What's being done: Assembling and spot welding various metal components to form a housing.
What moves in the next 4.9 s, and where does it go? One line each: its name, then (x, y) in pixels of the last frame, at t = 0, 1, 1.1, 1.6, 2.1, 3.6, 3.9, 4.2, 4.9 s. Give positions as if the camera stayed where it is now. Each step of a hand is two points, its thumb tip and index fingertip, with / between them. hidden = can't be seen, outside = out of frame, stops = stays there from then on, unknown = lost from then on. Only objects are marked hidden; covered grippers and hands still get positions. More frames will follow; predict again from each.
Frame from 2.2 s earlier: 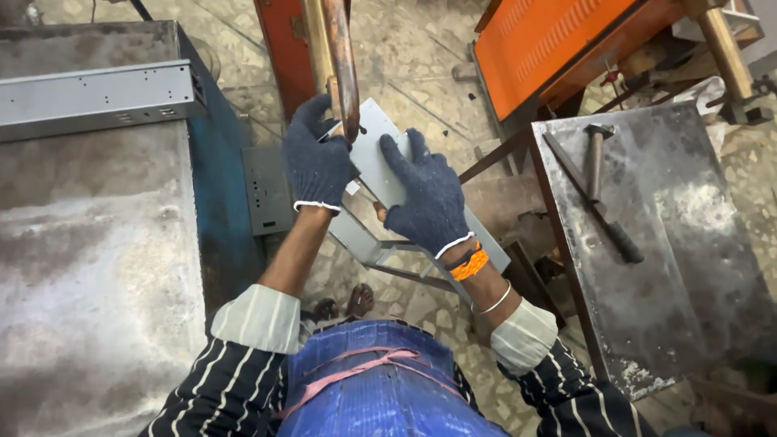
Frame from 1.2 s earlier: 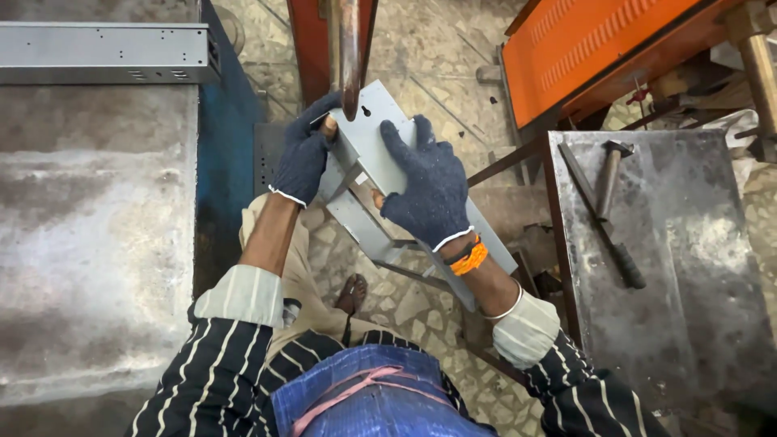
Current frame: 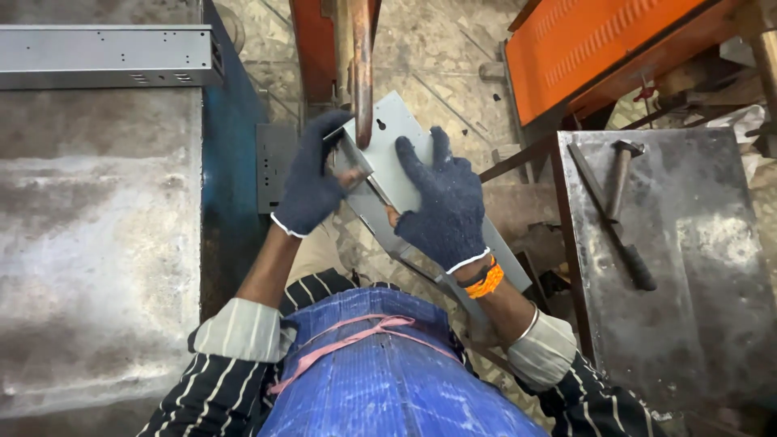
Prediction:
grey sheet-metal housing frame: (431, 206) (434, 207) (433, 208) (435, 207) (434, 208) (428, 202) (426, 211) (429, 212) (480, 302)
left hand: (364, 168)/(340, 108) (387, 153)/(352, 122) (390, 152)/(353, 121) (386, 151)/(354, 122) (378, 155)/(357, 120) (380, 147)/(350, 105) (389, 143)/(351, 104) (382, 145)/(357, 109) (413, 240)/(420, 199)
right hand: (394, 211)/(400, 139) (395, 211)/(403, 142) (397, 212)/(402, 143) (400, 213)/(405, 143) (399, 212)/(408, 143) (381, 196)/(402, 129) (382, 207)/(402, 135) (383, 198)/(438, 118) (443, 292)/(504, 225)

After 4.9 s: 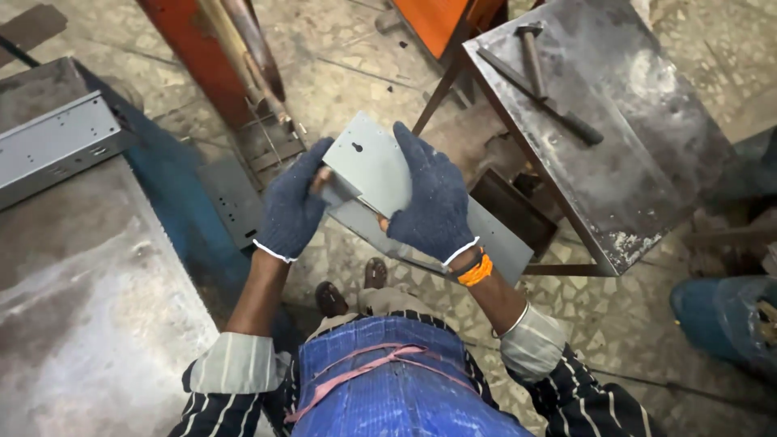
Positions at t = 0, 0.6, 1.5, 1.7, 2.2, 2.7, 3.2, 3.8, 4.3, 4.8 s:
grey sheet-metal housing frame: (419, 204) (490, 136) (468, 123) (471, 115) (450, 119) (415, 148) (407, 184) (394, 196) (389, 201) (382, 202)
wooden-handled hammer: (532, 58) (532, 58) (532, 58) (532, 58) (532, 58) (529, 38) (494, 37) (465, 97) (460, 118) (459, 76)
small flat metal strip: hidden hidden (414, 114) (388, 104) (432, 75) (420, 116) (425, 146) (426, 167) (421, 169) (413, 169)
left hand: (340, 181)/(326, 141) (426, 142)/(441, 143) (403, 108)/(400, 111) (393, 100)/(391, 104) (462, 72)/(427, 92) (449, 126)/(413, 126) (447, 167)/(412, 157) (437, 185)/(412, 174) (435, 190)/(407, 177) (427, 192)/(402, 177)
right hand: (386, 212)/(398, 125) (477, 122)/(527, 53) (484, 80)/(465, 69) (496, 75)/(467, 61) (510, 47)/(512, 44) (529, 48)/(529, 56) (519, 40)/(498, 27) (483, 90)/(462, 84) (477, 104)/(458, 91) (483, 85)/(468, 79)

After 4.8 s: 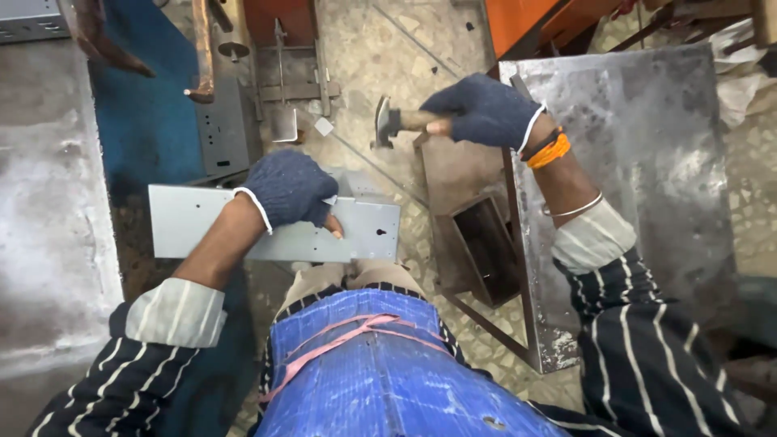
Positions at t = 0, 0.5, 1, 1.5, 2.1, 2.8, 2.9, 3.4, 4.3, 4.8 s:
grey sheet-metal housing frame: (277, 221) (279, 224) (271, 223) (277, 225) (277, 218) (296, 210) (305, 200) (348, 193) (361, 201) (287, 179)
wooden-handled hammer: (413, 121) (398, 170) (410, 124) (412, 152) (409, 160) (540, 94) (549, 96) (545, 96) (528, 134) (528, 134)
small flat metal strip: (330, 199) (332, 206) (324, 197) (330, 203) (330, 197) (335, 165) (336, 157) (363, 116) (274, 211) hidden
left hand: (333, 230)/(316, 202) (336, 234)/(314, 205) (334, 228)/(311, 199) (331, 222)/(316, 202) (328, 212)/(316, 197) (345, 186)/(324, 174) (358, 181)/(326, 169) (374, 132)/(341, 152) (309, 213)/(303, 236) (228, 162)/(230, 187)
right hand: (429, 144)/(424, 129) (417, 165)/(408, 145) (432, 148)/(421, 130) (433, 155)/(423, 138) (432, 162)/(425, 148) (529, 110)/(537, 95) (534, 126)/(553, 96) (520, 116)/(522, 90) (347, 173)/(324, 146) (269, 128)/(271, 122)

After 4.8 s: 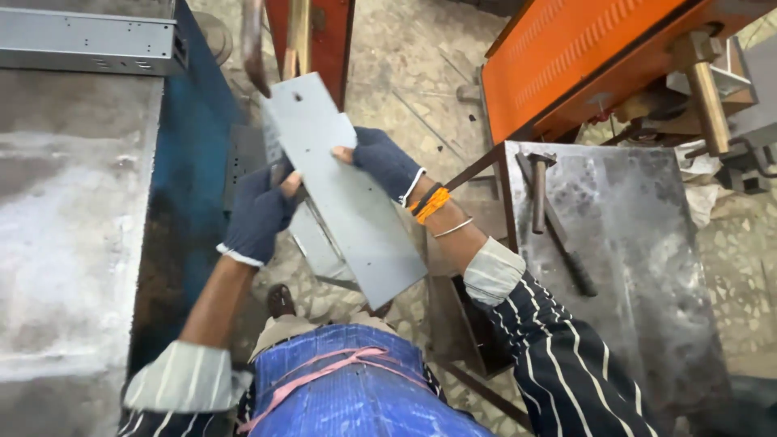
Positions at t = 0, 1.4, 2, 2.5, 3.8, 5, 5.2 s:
grey sheet-metal housing frame: (340, 194) (348, 173) (364, 174) (366, 166) (348, 178) (356, 224) (367, 221)
left hand: (298, 172)/(294, 193) (268, 136)/(260, 89) (282, 156)/(255, 107) (274, 151)/(265, 115) (255, 126)/(257, 91) (289, 157)/(279, 187) (326, 163)/(316, 194)
right hand: (335, 150)/(331, 148) (311, 172)/(316, 106) (334, 183)/(319, 118) (337, 181)/(317, 122) (308, 173)/(305, 104) (428, 271)/(481, 179) (480, 247)/(527, 180)

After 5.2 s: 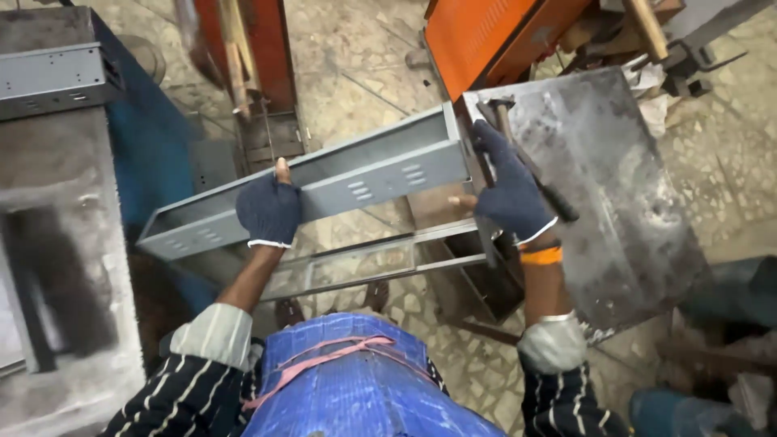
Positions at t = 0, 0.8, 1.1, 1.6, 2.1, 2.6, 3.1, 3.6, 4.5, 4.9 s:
grey sheet-metal housing frame: (340, 206) (332, 214) (338, 214) (276, 237) (258, 265) (215, 260) (191, 231) (198, 197) (203, 208) (194, 226)
small flat metal strip: hidden hidden hidden hidden hidden (140, 204) (120, 163) (132, 122) (144, 164) (166, 179)
left hand: (285, 161)/(285, 194) (315, 182)/(304, 192) (343, 181)/(330, 196) (283, 171)/(270, 151) (186, 209)/(189, 228) (146, 188)/(172, 205) (145, 155)/(159, 177) (161, 115)/(163, 134) (101, 107)/(150, 115) (147, 131)/(195, 135)
right hand: (452, 202)/(480, 125) (367, 207)/(375, 189) (367, 214)/(367, 192) (332, 213)/(336, 204) (321, 214)/(311, 200) (260, 183)/(259, 150) (226, 195)/(247, 106) (227, 170)/(244, 81) (236, 168)/(274, 112) (165, 201)/(179, 181)

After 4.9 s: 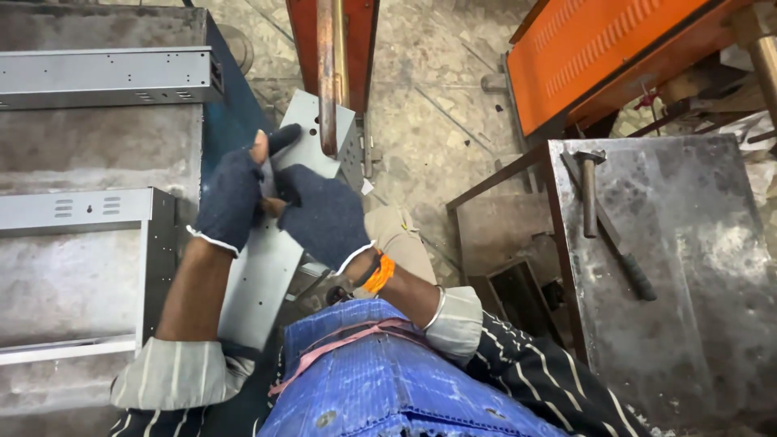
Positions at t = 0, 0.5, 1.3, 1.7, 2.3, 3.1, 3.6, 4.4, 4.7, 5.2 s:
grey sheet-metal housing frame: (279, 225) (289, 221) (302, 210) (304, 211) (303, 213) (306, 222) (308, 225) stops
small flat metal strip: (267, 178) (388, 150) (380, 112) (365, 97) hidden hidden hidden hidden hidden hidden
left hand: (260, 132)/(294, 139) (298, 153)/(289, 127) (311, 146)/(303, 116) (312, 148)/(302, 118) (315, 145)/(309, 119) (313, 153)/(307, 126) (316, 155)/(312, 126) (319, 158)/(312, 131) stops
right hand: (266, 201)/(280, 182) (397, 165)/(402, 162) (394, 121)/(388, 104) (375, 99)/(363, 97) (372, 110)/(358, 99) (377, 124)/(367, 108) (377, 127)/(369, 113) (350, 163)/(376, 113) (349, 165)/(378, 119) (354, 164)/(380, 120)

